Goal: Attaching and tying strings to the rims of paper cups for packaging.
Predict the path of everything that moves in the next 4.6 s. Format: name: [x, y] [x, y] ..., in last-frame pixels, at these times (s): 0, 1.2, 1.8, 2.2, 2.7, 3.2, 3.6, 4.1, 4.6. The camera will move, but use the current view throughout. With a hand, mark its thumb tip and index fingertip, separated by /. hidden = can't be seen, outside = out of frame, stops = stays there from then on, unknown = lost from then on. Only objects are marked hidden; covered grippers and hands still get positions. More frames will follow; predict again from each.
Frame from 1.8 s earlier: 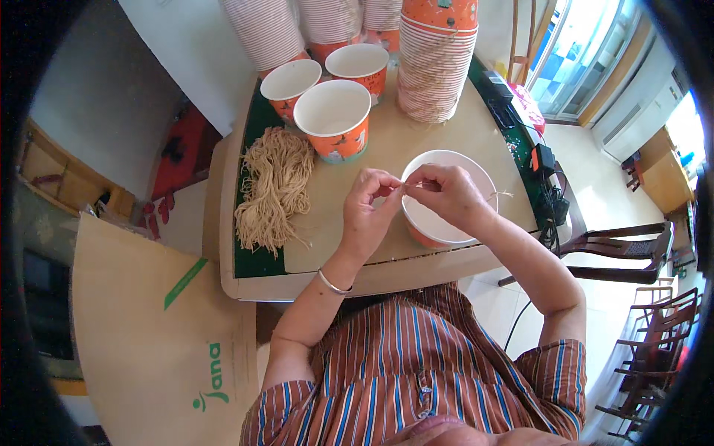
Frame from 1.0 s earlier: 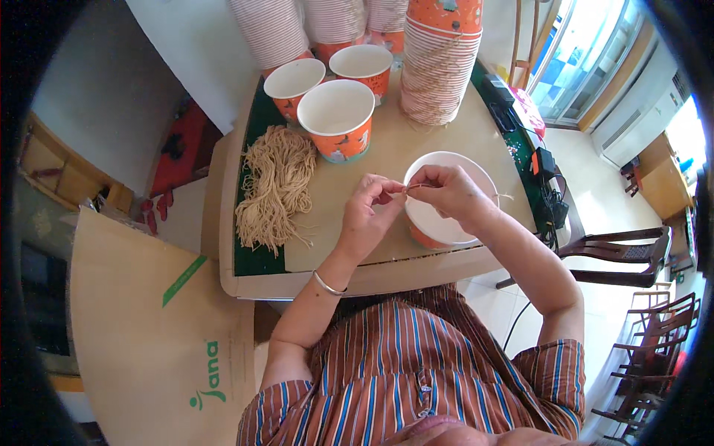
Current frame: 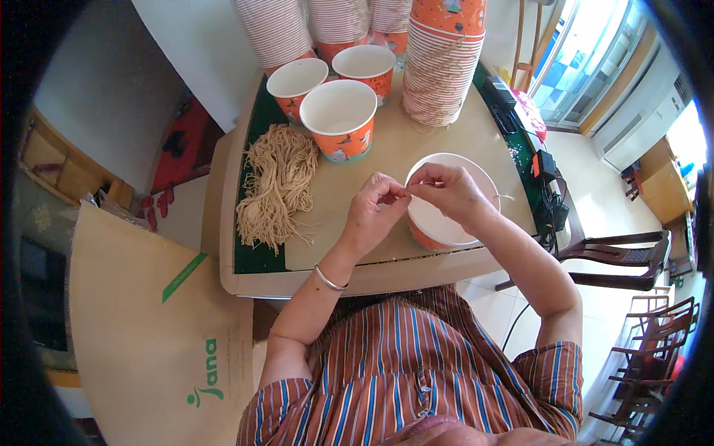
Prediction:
beige twine string: [411, 190] [408, 194] [412, 194] [411, 196] [406, 198] [411, 197] [413, 189] [423, 184] [429, 181]
right hand: [411, 190]/[409, 189] [416, 193]/[415, 191] [416, 191]/[415, 188] [417, 191]/[415, 189] [415, 194]/[414, 190] [417, 195]/[413, 193] [419, 188]/[419, 189] [425, 172]/[416, 165] [444, 167]/[430, 155]

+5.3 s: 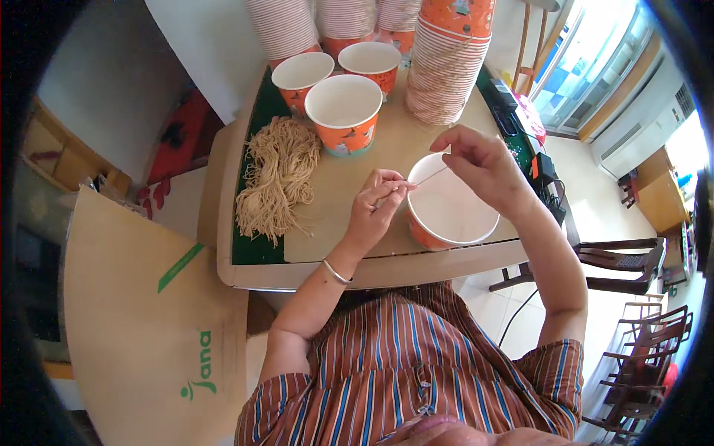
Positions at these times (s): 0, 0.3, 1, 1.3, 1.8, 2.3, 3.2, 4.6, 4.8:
orange printed paper cup: [452, 202] [455, 208] [449, 209] [455, 200] [465, 208] [468, 205] [458, 192] [461, 183] [467, 173]
beige twine string: [431, 176] [429, 177] [427, 177] [436, 174] [440, 181] [451, 183] [455, 219] hidden hidden
left hand: [403, 191]/[413, 187] [396, 195]/[408, 184] [404, 193]/[405, 188] [408, 196]/[407, 189] [410, 205]/[413, 197] [426, 215]/[426, 207] [423, 205]/[422, 196] [417, 178]/[412, 150] [426, 163]/[425, 134]
right hand: [448, 162]/[439, 154] [447, 162]/[435, 154] [447, 163]/[437, 155] [458, 155]/[446, 147] [457, 158]/[449, 155] [467, 164]/[458, 157] [485, 239]/[486, 230] [503, 181]/[510, 179] [507, 174]/[511, 183]

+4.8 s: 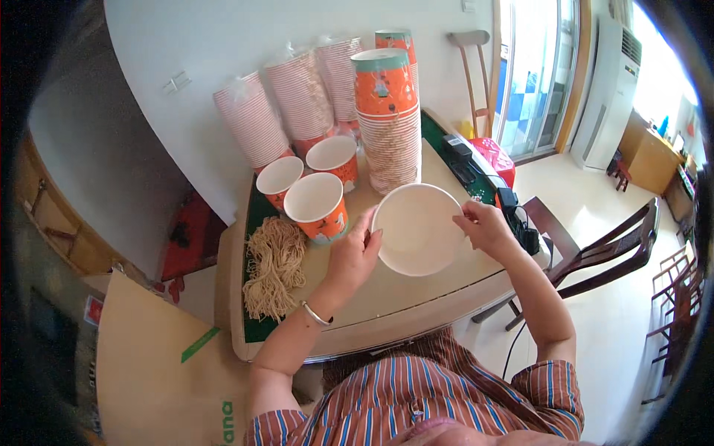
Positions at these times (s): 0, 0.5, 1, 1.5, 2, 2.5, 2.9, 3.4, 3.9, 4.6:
orange printed paper cup: [418, 230] [430, 201] [423, 198] [421, 178] [405, 120] [390, 73] [373, 16] [366, 3] [363, 30] [369, 32]
left hand: [379, 232]/[374, 209] [388, 203]/[380, 198] [379, 200]/[371, 196] [375, 192]/[365, 188] [353, 176]/[341, 170] [337, 126]/[331, 121] [322, 49]/[314, 50] [330, 34]/[327, 34] [343, 57]/[338, 55] [351, 63]/[351, 62]
right hand: [457, 218]/[464, 225] [468, 192]/[479, 197] [463, 190]/[474, 193] [466, 179]/[477, 179] [461, 172]/[472, 145] [455, 126]/[460, 107] [433, 56]/[438, 48] [405, 50]/[398, 33] [395, 69]/[384, 54] [399, 65]/[392, 53]

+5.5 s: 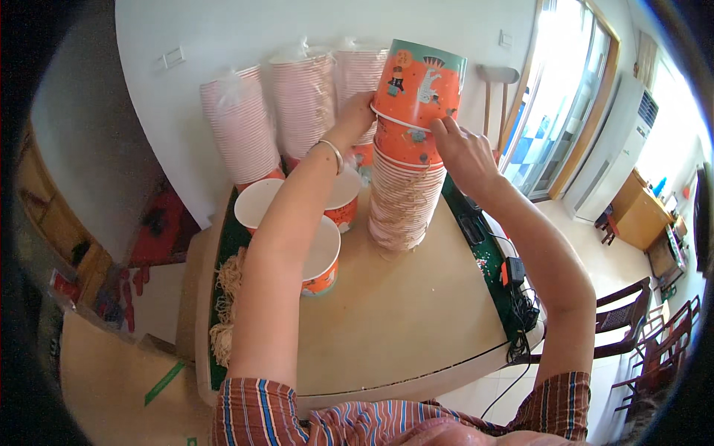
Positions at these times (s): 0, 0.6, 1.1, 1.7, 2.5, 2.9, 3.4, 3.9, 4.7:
orange printed paper cup: [419, 86] [419, 95] [415, 104] [422, 106] [419, 107] stops
beige twine string: [418, 138] [421, 158] [417, 165] [429, 162] [429, 162] [429, 164] hidden hidden hidden
left hand: [380, 109]/[381, 99] [381, 117]/[387, 111] [378, 125]/[381, 120] [368, 155]/[369, 155] [376, 154]/[376, 158] [375, 162]/[369, 163] [377, 86]/[382, 85] [384, 80]/[401, 90] [378, 90]/[394, 90]
right hand: [438, 140]/[442, 131] [459, 147]/[458, 131] [453, 156]/[449, 147] [465, 140]/[463, 134] [460, 142]/[457, 140] [461, 139]/[457, 134] [468, 114]/[461, 114] [458, 109]/[453, 109] [453, 116]/[450, 118]

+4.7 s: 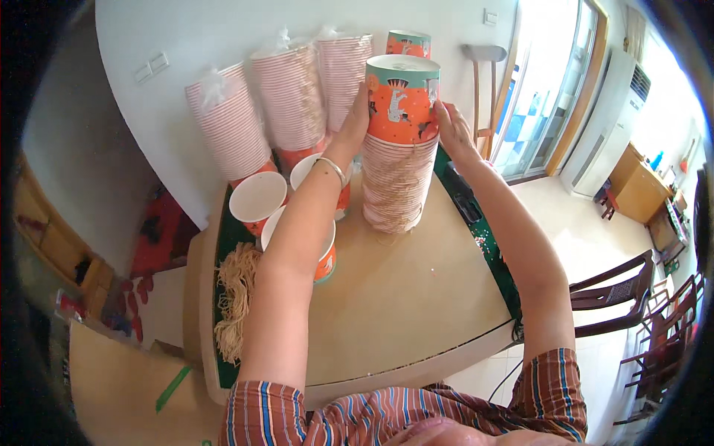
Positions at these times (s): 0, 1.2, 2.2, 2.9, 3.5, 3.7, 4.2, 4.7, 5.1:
orange printed paper cup: [402, 99] [405, 134] stops
beige twine string: hidden hidden hidden [287, 356] [324, 356] [318, 353] [377, 369] [386, 387] [384, 388]
left hand: [365, 84]/[381, 82] outside [275, 348]/[273, 344] [282, 351]/[279, 350] [323, 370]/[319, 367] [344, 364]/[341, 363] [376, 381]/[375, 373] [377, 341]/[371, 341] [377, 343]/[363, 346]
right hand: [439, 104]/[437, 105] [376, 293]/[372, 290] [378, 294]/[373, 289] [376, 293]/[373, 290] [352, 351]/[349, 348] [349, 354]/[346, 356] [402, 331]/[393, 338] [393, 339]/[390, 340] [375, 354]/[375, 350]

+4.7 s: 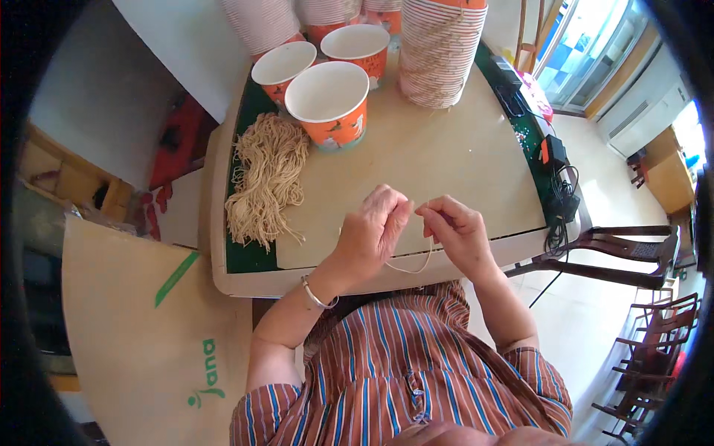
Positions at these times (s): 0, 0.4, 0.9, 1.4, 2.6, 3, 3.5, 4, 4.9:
orange printed paper cup: [329, 105] [329, 105] [329, 105] [333, 105] [387, 139] [389, 140] [386, 144] [383, 154] [372, 157]
left hand: [408, 209]/[401, 209] [407, 214]/[390, 218] [389, 210]/[383, 219] [329, 126]/[330, 117] [391, 180]/[390, 175] [393, 186]/[394, 179] [393, 206]/[406, 193] [402, 208]/[408, 194] [399, 193]/[396, 187]
right hand: [426, 212]/[422, 213] [403, 229]/[403, 225] [399, 221]/[403, 218] [393, 193]/[397, 194] [405, 187]/[409, 189] [404, 187]/[407, 188] [420, 188]/[415, 199] [417, 195]/[413, 207] [415, 191]/[406, 203]

